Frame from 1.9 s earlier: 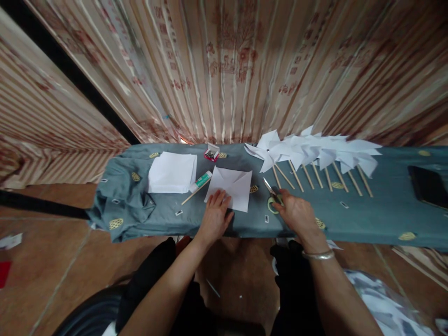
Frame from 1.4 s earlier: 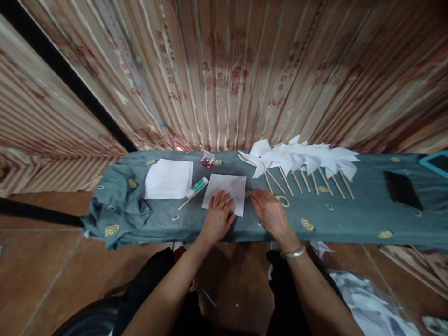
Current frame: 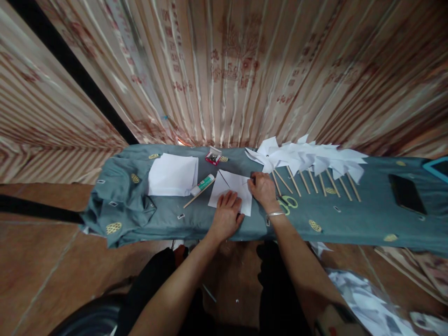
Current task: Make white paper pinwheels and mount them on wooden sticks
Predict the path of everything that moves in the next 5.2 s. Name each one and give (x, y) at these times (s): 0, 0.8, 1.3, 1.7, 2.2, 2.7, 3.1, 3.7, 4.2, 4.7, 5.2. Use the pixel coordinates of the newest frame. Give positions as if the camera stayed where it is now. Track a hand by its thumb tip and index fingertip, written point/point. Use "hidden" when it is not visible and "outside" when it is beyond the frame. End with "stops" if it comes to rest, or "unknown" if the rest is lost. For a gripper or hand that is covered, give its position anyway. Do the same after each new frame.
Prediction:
green and white glue stick: (204, 185) (204, 184) (213, 178) (246, 198) (251, 182) (246, 184) (245, 185) (244, 186) (243, 186) (241, 185) (241, 183)
white glue stick cap: (195, 192) (198, 190) (200, 188) (231, 205) hidden hidden hidden hidden hidden hidden hidden
left hand: (242, 214)/(242, 201) (198, 190)/(198, 184) (209, 189)/(207, 182) (236, 208)/(236, 200) (234, 209)/(236, 201) (240, 211)/(239, 201) stops
right hand: (251, 180)/(252, 177) (263, 191)/(260, 185) (252, 195)/(249, 189) (246, 195)/(244, 196) (243, 183)/(245, 183) (238, 188)/(239, 184) (237, 188)/(238, 185) (236, 191)/(237, 187) (235, 191)/(235, 187) (233, 189)/(234, 186) (232, 187)/(234, 184)

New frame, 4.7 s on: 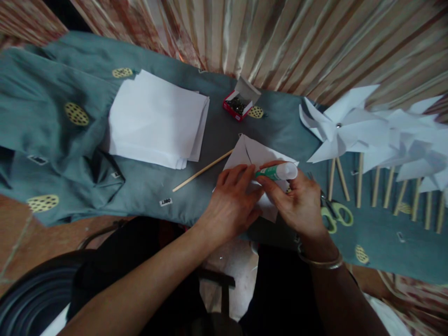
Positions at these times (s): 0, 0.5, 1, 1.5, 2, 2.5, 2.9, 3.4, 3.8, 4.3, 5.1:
white paper square with diagonal cuts: (255, 172) (255, 171) (255, 170) (257, 174) (265, 182) stops
green and white glue stick: (276, 172) (276, 169) (279, 167) (291, 171) (323, 178) (329, 202) (311, 223) (299, 221) (292, 222) (283, 218) (207, 145)
white glue stick cap: hidden hidden hidden hidden hidden (222, 199) (251, 221) (258, 224) (257, 224) (252, 222) (188, 155)
left hand: (257, 208)/(263, 191) (256, 209)/(263, 191) (256, 209)/(262, 191) (256, 207)/(260, 193) (244, 206)/(247, 175) (227, 209)/(229, 195) (275, 240)/(256, 215) (275, 239)/(259, 213) (274, 237)/(261, 216) (265, 230)/(264, 211) (199, 154)/(196, 146)
right hand: (260, 179)/(261, 171) (260, 174)/(262, 167) (262, 172)/(266, 166) (274, 174)/(276, 169) (335, 172)/(319, 173) (348, 201)/(326, 194) (335, 229)/(305, 211) (328, 233)/(300, 215) (310, 237)/(287, 214) (295, 229)/(276, 214) (288, 218)/(279, 200)

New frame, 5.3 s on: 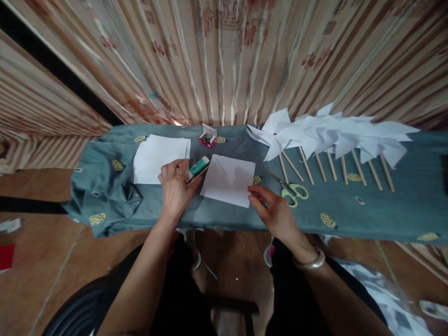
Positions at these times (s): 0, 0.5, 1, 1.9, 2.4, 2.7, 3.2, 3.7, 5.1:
left hand: (201, 178)/(195, 165) (232, 204)/(233, 198) (229, 200)/(231, 199) (227, 198)/(231, 193) (227, 197)/(231, 195) (227, 198)/(231, 196) (227, 198)/(231, 195) stops
right hand: (250, 197)/(246, 189) (253, 200)/(236, 191) (243, 198)/(238, 194) (235, 184)/(234, 186) (234, 183)/(233, 186) (233, 183)/(233, 186) (233, 183)/(233, 186) (233, 184)/(228, 183) (254, 166)/(252, 161)

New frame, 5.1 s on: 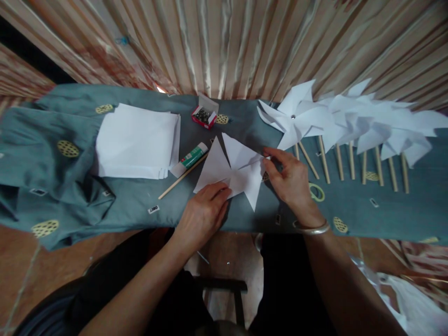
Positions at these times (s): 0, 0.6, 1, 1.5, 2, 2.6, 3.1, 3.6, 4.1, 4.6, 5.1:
white paper square with diagonal cuts: (232, 170) (236, 182) (240, 188) (240, 186) (238, 186) (236, 181) stops
left hand: (226, 200)/(232, 192) (242, 224)/(245, 212) (243, 222)/(247, 214) (243, 220)/(244, 211) (241, 218)/(242, 213) (239, 215)/(241, 209) (236, 213)/(240, 205) (238, 211)/(242, 204) stops
right hand: (265, 160)/(261, 151) (270, 195)/(269, 188) (278, 208)/(273, 209) (272, 210)/(260, 201) (272, 207)/(260, 198) (248, 199)/(247, 198) (245, 192)/(244, 195) (244, 191)/(244, 195) (243, 191)/(244, 194) (245, 192)/(236, 189) (241, 195)/(232, 189)

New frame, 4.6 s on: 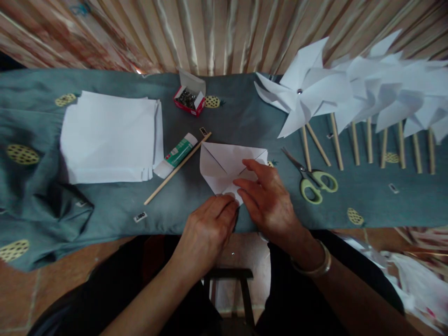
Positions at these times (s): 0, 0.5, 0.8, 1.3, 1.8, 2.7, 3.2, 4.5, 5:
white paper square with diagonal cuts: (231, 174) (232, 174) (231, 174) (236, 177) (230, 182) (230, 185) (242, 192) (239, 190) (238, 189)
left hand: (236, 212)/(241, 205) (235, 211)/(240, 206) (235, 211)/(240, 206) (235, 213)/(240, 205) (219, 210)/(228, 202) (242, 223)/(245, 217) (226, 224)/(232, 223) (240, 226)/(241, 222) (238, 228)/(238, 223)
right hand: (244, 190)/(234, 186) (240, 194)/(229, 186) (239, 196)/(226, 186) (273, 173)/(259, 150) (276, 174)/(266, 157) (285, 188)/(274, 173) (280, 202)/(260, 193) (255, 206)/(254, 204) (249, 200)/(248, 202)

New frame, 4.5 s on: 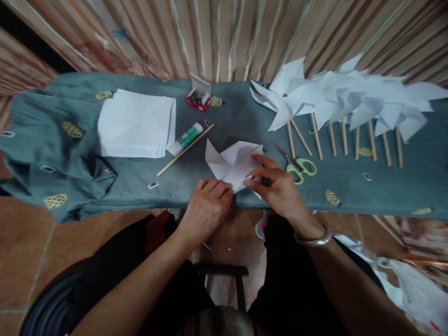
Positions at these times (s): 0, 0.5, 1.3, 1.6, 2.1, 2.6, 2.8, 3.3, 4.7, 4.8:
left hand: (232, 196)/(234, 194) (231, 198)/(232, 196) (229, 199)/(230, 196) (230, 198)/(231, 194) (230, 198)/(234, 192) (230, 198)/(234, 192) (231, 198)/(233, 192) (230, 199)/(232, 194) (226, 194)/(231, 185) (224, 193)/(230, 184)
right hand: (246, 180)/(245, 179) (241, 177)/(240, 178) (239, 175)/(237, 176) (240, 175)/(236, 176) (241, 175)/(236, 175) (240, 175)/(233, 174) (241, 175)/(231, 175) (239, 185)/(222, 171) (257, 158)/(248, 139) (255, 155)/(247, 137)

